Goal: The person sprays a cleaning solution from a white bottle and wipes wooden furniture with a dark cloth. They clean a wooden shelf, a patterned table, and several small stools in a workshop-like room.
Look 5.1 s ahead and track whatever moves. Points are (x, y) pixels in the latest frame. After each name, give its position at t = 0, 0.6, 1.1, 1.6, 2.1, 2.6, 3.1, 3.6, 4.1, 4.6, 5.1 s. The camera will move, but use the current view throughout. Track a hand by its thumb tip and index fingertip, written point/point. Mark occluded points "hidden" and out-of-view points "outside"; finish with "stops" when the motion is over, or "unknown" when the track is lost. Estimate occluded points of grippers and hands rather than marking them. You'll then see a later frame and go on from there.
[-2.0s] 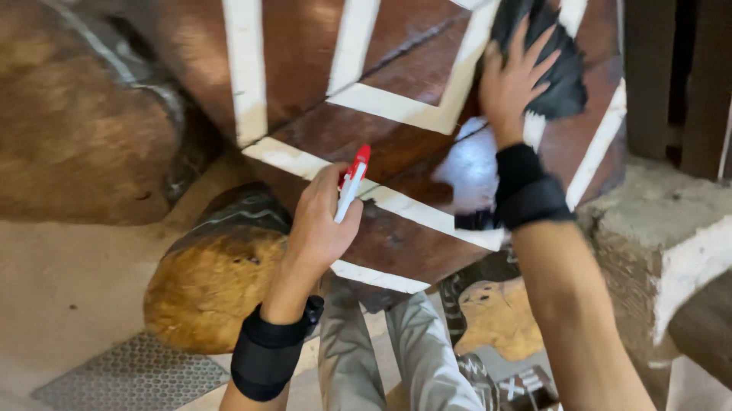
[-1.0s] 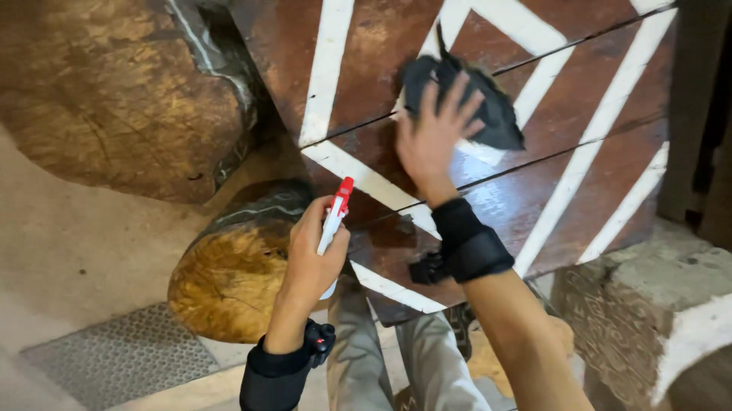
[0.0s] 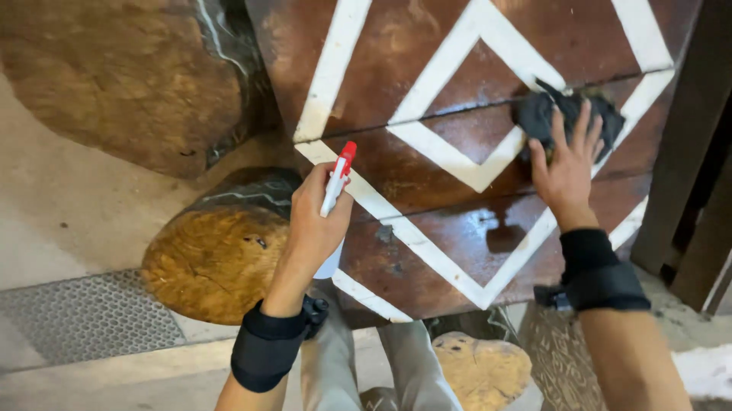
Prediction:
white spray bottle with red nozzle: (334, 194) (288, 140) (301, 141) (271, 188) outside outside outside outside outside outside outside
dark cleaning cloth: (568, 118) (391, 27) outside (379, 118) (557, 252) (586, 399) outside outside outside outside outside
left hand: (342, 191)/(341, 171) (300, 136)/(298, 107) (308, 143)/(312, 113) (279, 188)/(282, 160) outside outside outside outside outside outside outside
right hand: (528, 144)/(551, 111) (341, 72)/(333, 22) outside (366, 149)/(369, 106) (619, 226)/(576, 224) (629, 390)/(596, 377) outside outside outside outside outside

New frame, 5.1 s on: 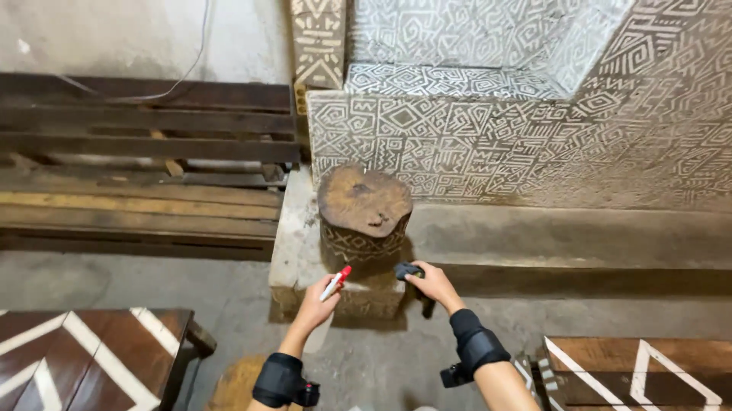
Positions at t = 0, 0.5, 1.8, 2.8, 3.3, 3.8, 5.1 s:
white spray bottle with red nozzle: (328, 297) (358, 252) (355, 220) (352, 223) (344, 217) (337, 232) (368, 217)
dark cleaning cloth: (414, 281) (413, 222) (371, 204) (356, 190) (361, 203) (338, 184) (367, 205)
left hand: (337, 290)/(338, 278) (365, 248)/(362, 239) (356, 208)/(351, 207) (354, 215)/(350, 214) (346, 211)/(342, 210) (334, 221)/(329, 219) (373, 210)/(370, 210)
right hand: (405, 271)/(412, 259) (408, 217)/(410, 208) (372, 215)/(361, 200) (356, 209)/(346, 188) (362, 220)/(353, 204) (332, 200)/(325, 184) (382, 210)/(373, 201)

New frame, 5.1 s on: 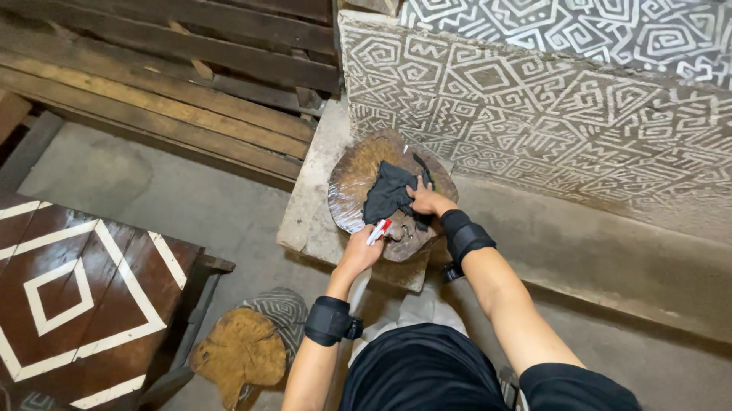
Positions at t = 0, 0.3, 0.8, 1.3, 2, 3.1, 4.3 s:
white spray bottle with red nozzle: (371, 245) (372, 241) (349, 267) (355, 264) (361, 275) (386, 215) (391, 243)
dark cleaning cloth: (395, 192) (397, 192) (396, 188) (373, 224) (368, 234) (417, 175) (399, 157)
left hand: (380, 238)/(378, 233) (382, 233)/(378, 230) (355, 260)/(354, 254) (362, 259)/(361, 251) (366, 268)/(364, 259) (394, 208)/(391, 201) (400, 239)/(395, 226)
right hand: (411, 205)/(405, 187) (414, 203)/(407, 186) (393, 206)/(402, 181) (402, 249)/(389, 232) (394, 256)/(375, 242) (413, 179)/(414, 160) (423, 180)/(420, 160)

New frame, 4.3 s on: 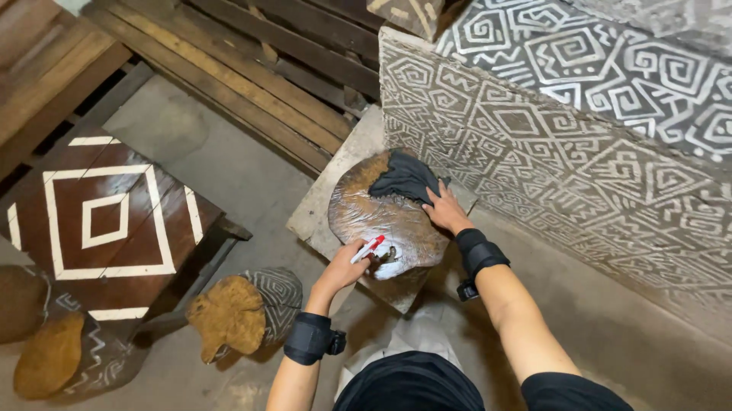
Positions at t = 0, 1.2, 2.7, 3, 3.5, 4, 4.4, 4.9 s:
white spray bottle with red nozzle: (359, 260) (340, 295) (346, 239) (343, 258) (341, 292) (351, 299) (377, 273) (368, 224)
dark cleaning cloth: (406, 178) (415, 222) (372, 162) (350, 192) (361, 245) (390, 258) (420, 240) (411, 199)
left hand: (368, 259)/(369, 245) (351, 294)/(356, 279) (353, 232)/(349, 221) (352, 249)/(345, 237) (350, 287)/(350, 273) (361, 298)/(363, 284) (386, 272)/(390, 254) (377, 222)/(377, 209)
right hand: (422, 207)/(427, 187) (405, 267)/(424, 240) (356, 193)/(356, 160) (343, 230)/(335, 197) (365, 292)/(355, 260) (406, 293)/(409, 261) (418, 260)/(427, 229) (401, 206)/(402, 182)

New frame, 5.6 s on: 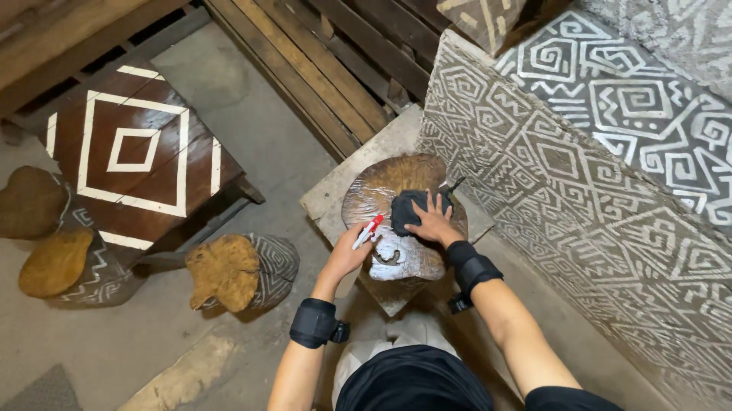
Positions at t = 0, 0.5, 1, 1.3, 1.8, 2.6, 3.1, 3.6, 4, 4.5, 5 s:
white spray bottle with red nozzle: (361, 243) (351, 264) (327, 251) (329, 249) (349, 247) (230, 300) (185, 280) (73, 256) (18, 250) outside outside
dark cleaning cloth: (417, 210) (401, 259) (388, 192) (375, 178) (430, 237) (378, 255) (379, 246) (138, 209) (69, 247) outside outside
left hand: (371, 241)/(373, 224) (361, 263)/(365, 249) (336, 241)/(335, 227) (337, 237)/(335, 224) (358, 241)/(357, 227) (241, 287)/(243, 274) (194, 266)/(196, 255) (79, 238)/(83, 226) (25, 242)/(34, 232) outside outside
right hand: (405, 228)/(410, 200) (386, 281)/(396, 254) (373, 208)/(384, 185) (360, 198)/(366, 178) (432, 259)/(426, 241) (365, 267)/(374, 248) (362, 247)/(379, 236) (141, 214)/(145, 195) (64, 246)/(76, 224) outside outside

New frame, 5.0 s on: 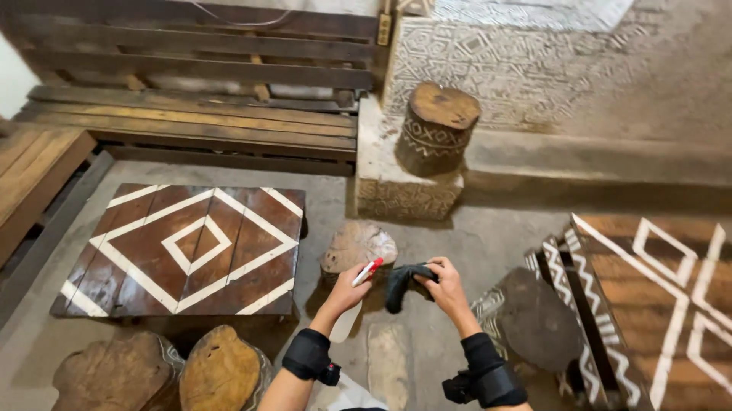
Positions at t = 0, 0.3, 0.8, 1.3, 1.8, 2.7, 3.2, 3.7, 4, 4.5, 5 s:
white spray bottle with red nozzle: (356, 291) (324, 340) outside outside outside outside outside outside outside outside outside
dark cleaning cloth: (407, 283) (393, 347) outside outside outside outside outside outside outside outside outside
left hand: (369, 282)/(370, 269) (341, 333)/(346, 319) outside outside outside outside outside outside outside outside outside
right hand: (418, 276)/(421, 269) (398, 327)/(405, 325) outside outside outside outside outside outside outside outside outside

